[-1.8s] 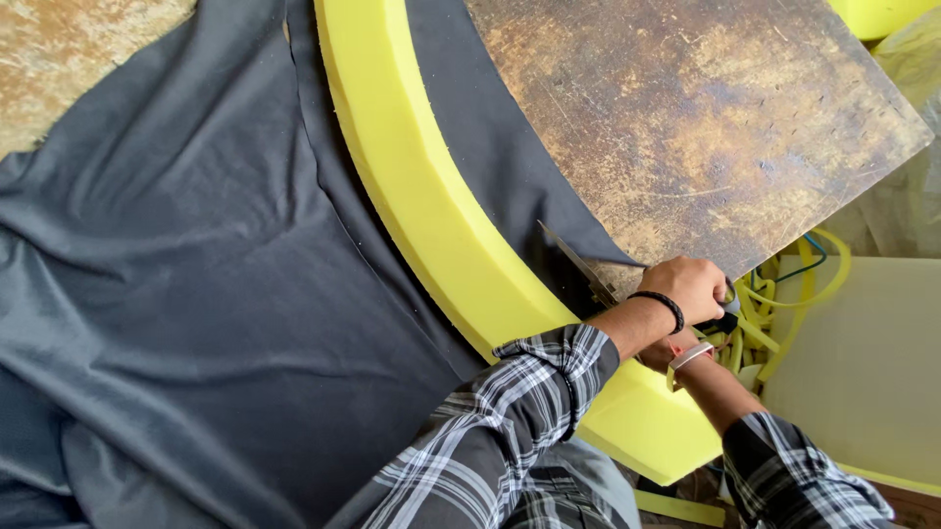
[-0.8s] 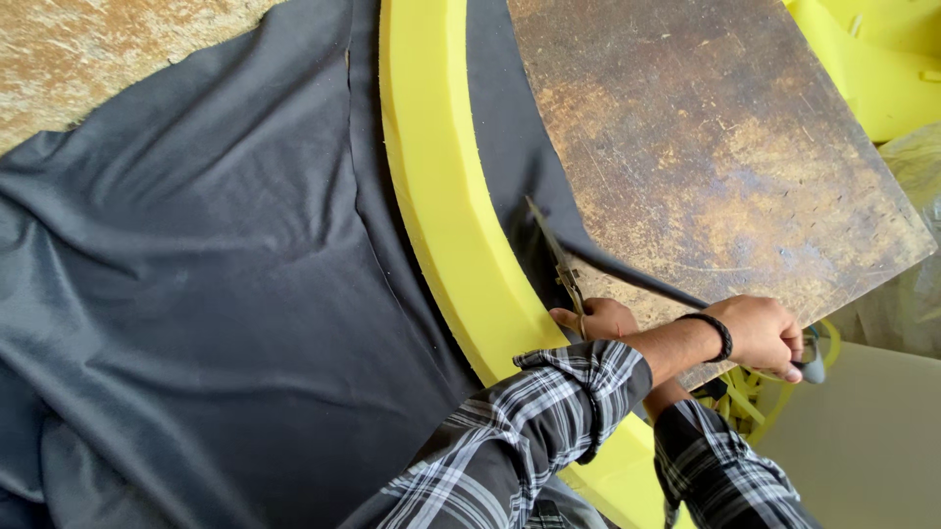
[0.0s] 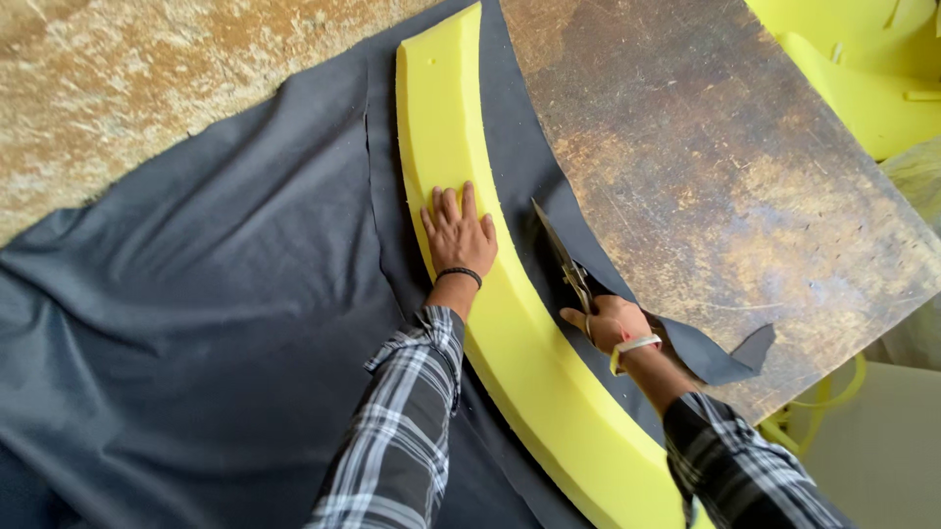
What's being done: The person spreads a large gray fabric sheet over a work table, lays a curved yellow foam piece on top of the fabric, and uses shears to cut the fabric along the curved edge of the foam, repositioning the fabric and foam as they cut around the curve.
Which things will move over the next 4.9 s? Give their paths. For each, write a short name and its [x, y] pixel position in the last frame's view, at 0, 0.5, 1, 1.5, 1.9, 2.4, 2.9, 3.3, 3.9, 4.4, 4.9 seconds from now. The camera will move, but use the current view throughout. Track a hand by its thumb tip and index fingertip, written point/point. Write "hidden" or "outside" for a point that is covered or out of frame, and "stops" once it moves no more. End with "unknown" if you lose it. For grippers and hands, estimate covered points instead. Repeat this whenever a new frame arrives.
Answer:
large metal shears: [566, 264] [559, 243] [533, 195] [523, 169] [518, 143] [514, 119] [515, 95] [549, 82] [696, 184] stops
curved yellow foam piece: [503, 309] [503, 309] [503, 309] [503, 309] [503, 309] [503, 309] [503, 309] [503, 309] [503, 309] [503, 309] [511, 352]
narrow gray fabric strip: [684, 345] [684, 345] [684, 345] [684, 345] [684, 345] [684, 345] [684, 345] [649, 317] [602, 279] [713, 385] [851, 502]
left hand: [487, 215]/[465, 181] [476, 183]/[467, 150] [477, 180]/[463, 146] [475, 175]/[465, 146] [473, 177]/[465, 148] [471, 177]/[466, 150] [471, 179]/[466, 150] [468, 181]/[465, 152] [466, 193]/[459, 162] [508, 299]/[490, 259] [581, 454]/[555, 413]
right hand: [560, 313]/[591, 325] [550, 287]/[583, 307] [523, 237]/[557, 258] [511, 211]/[537, 231] [503, 184]/[536, 207] [496, 154]/[526, 181] [491, 127]/[528, 153] [525, 114]/[540, 146] [634, 329]/[655, 302] [854, 516]/[868, 510] outside

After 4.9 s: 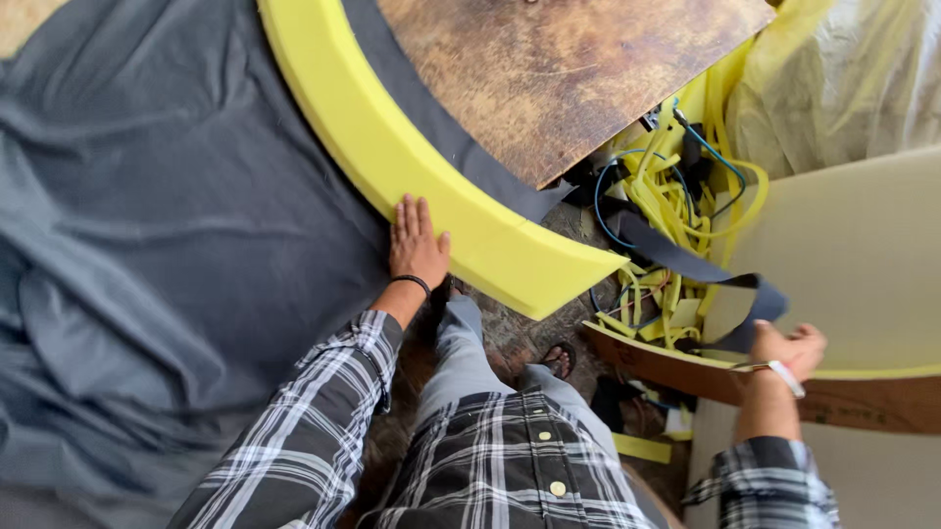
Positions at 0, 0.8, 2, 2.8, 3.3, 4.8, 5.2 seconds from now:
curved yellow foam piece: [390, 162] [381, 168] [490, 201] [572, 299] [572, 299] [572, 299] outside
curved gray fabric panel: [434, 125] [434, 125] hidden [421, 147] [495, 87] [459, 161] [440, 166]
left hand: [445, 235]/[418, 198] [446, 288]/[442, 278] unknown
right hand: [755, 314]/[799, 316] [487, 213]/[524, 231] [595, 256]/[627, 262] [603, 192]/[592, 177] [730, 164]/[740, 150] [650, 351]/[668, 350] [656, 361]/[688, 356]

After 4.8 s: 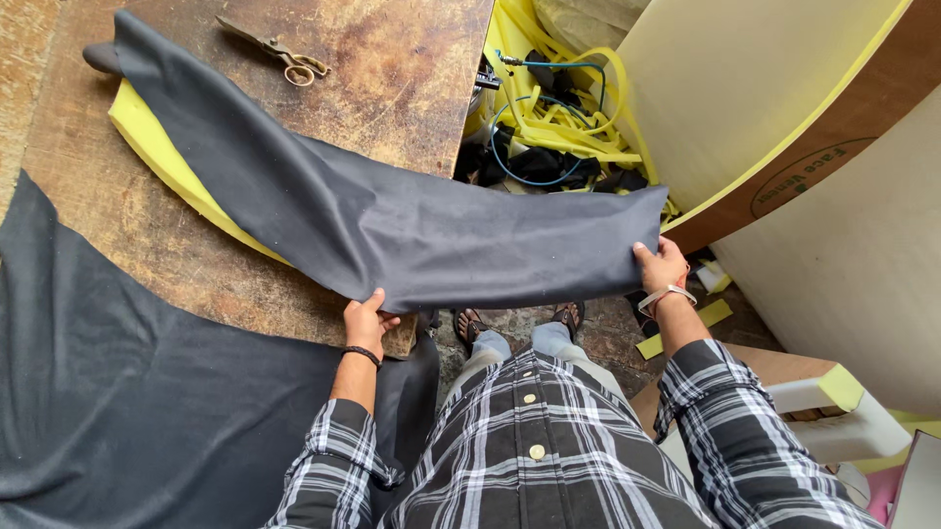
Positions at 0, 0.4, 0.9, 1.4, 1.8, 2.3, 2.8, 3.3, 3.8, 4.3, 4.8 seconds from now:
curved yellow foam piece: [169, 162] [163, 162] [159, 171] [143, 134] [132, 40] [132, 40] hidden hidden hidden hidden hidden
curved gray fabric panel: [375, 220] [362, 237] [388, 231] [327, 214] [300, 201] [262, 163] [202, 137] [205, 137] [187, 156] [300, 220] [411, 249]
left hand: [379, 289]/[382, 289] [359, 295]/[360, 286] [347, 274]/[349, 278] [266, 225]/[271, 222] [253, 233]/[258, 230] [150, 111]/[165, 116] [132, 123]/[139, 141] [129, 135]/[114, 133] [185, 179]/[168, 179] [369, 280]/[367, 280] [470, 306]/[467, 306]
right hand: [634, 240]/[647, 227] [644, 243]/[663, 219] [571, 188]/[572, 178] [372, 200]/[366, 183] [341, 174]/[341, 154] [207, 69]/[228, 54] [131, 36]/[128, 25] [168, 19]/outside [245, 210]/[219, 178] [382, 252]/[357, 222] [530, 232]/[523, 194]

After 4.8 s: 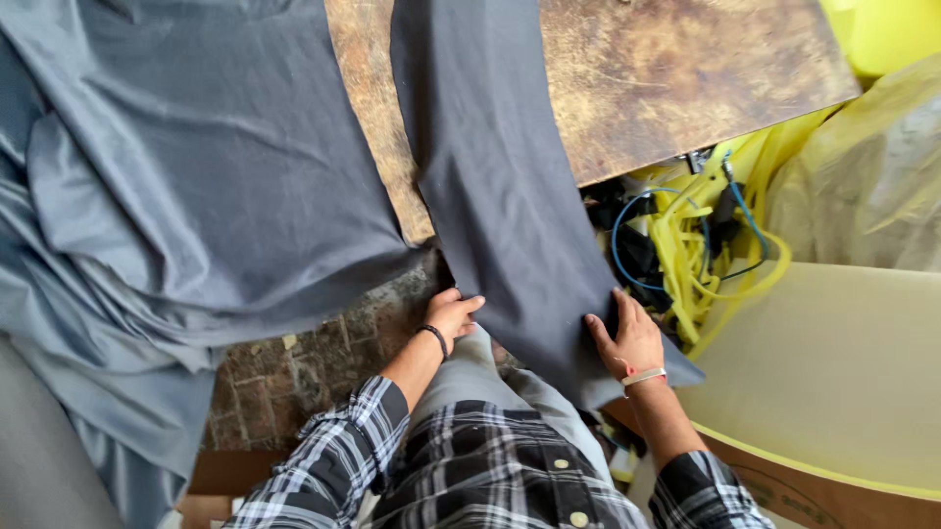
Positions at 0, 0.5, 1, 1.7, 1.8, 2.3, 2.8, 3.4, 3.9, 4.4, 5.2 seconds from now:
large gray fabric sheet: [184, 176] [184, 176] [184, 176] [184, 176] [184, 176] [184, 176] [184, 176] [184, 176] [184, 176] [184, 176] [145, 138]
curved gray fabric panel: [507, 220] [501, 187] [360, 209] outside outside outside outside outside stops
left hand: [482, 298]/[480, 294] [493, 330]/[489, 317] [439, 345]/[423, 315] [15, 440]/[22, 415] outside outside outside outside [262, 252]/[256, 237] [422, 196]/[424, 190] [403, 179]/[382, 177]
right hand: [586, 316]/[616, 288] [605, 290]/[627, 306] [559, 306]/[590, 302] [96, 340]/[162, 320] [41, 345]/[112, 321] outside outside [166, 257]/[176, 250] [451, 278]/[463, 273] [498, 212]/[511, 208] outside

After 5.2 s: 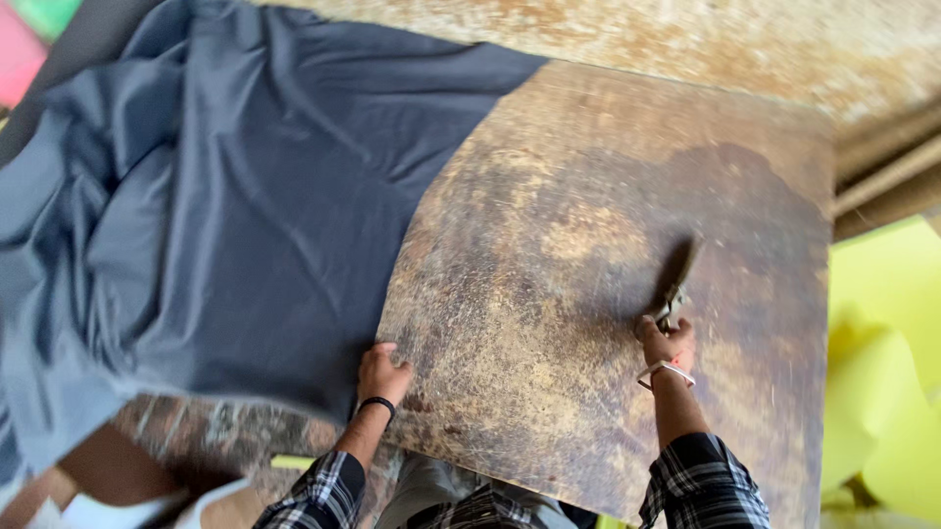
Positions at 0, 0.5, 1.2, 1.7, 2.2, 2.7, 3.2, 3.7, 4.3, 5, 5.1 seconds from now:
large metal shears: [676, 289] [656, 281] [717, 328] stops
large gray fabric sheet: [235, 228] [249, 234] [309, 251] [347, 262] [361, 230] [328, 215] [354, 213] [396, 213] [424, 203] [446, 190] [446, 188]
left hand: [409, 359]/[395, 343] [353, 382]/[346, 381] [562, 446]/[560, 441] [504, 404]/[504, 397] [389, 288]/[386, 275] [367, 242]/[348, 212] [378, 205]/[361, 168] [359, 146]/[343, 122] [360, 116]/[358, 97] [391, 73]/[385, 74] [387, 62]/[386, 68]
right hand: [647, 316]/[686, 316] [622, 307]/[652, 306] [662, 343]/[680, 331] [518, 305]/[529, 299] [537, 296]/[554, 291] [525, 223]/[552, 218] [544, 130]/[552, 126] [680, 187]/[690, 180] [675, 179]/[689, 172] [717, 146]/[725, 150] [725, 139]/[730, 142]

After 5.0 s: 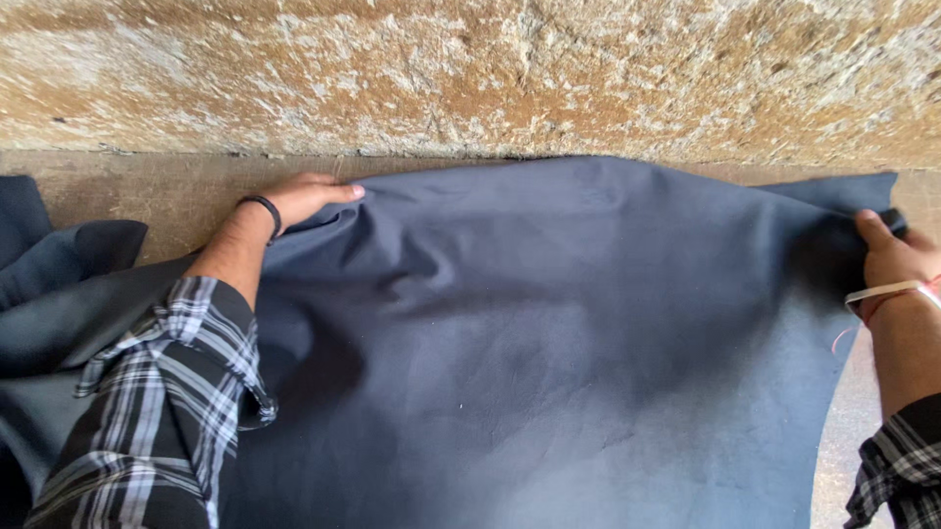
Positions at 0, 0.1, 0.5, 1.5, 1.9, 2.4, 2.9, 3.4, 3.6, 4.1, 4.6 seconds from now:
large gray fabric sheet: [470, 345] [470, 347] [471, 349] [387, 465] outside outside outside [360, 515] [374, 482] [400, 390] [413, 351]
left hand: [354, 196]/[345, 190] [344, 187]/[345, 185] [346, 226]/[324, 188] outside outside outside outside outside outside/[443, 495] [409, 305]/[382, 253] [348, 201]/[347, 172]
right hand: [867, 215]/[874, 213] [882, 205]/[882, 201] [820, 265]/[883, 256] outside outside outside outside outside outside [477, 368]/[506, 278] [452, 285]/[482, 196]

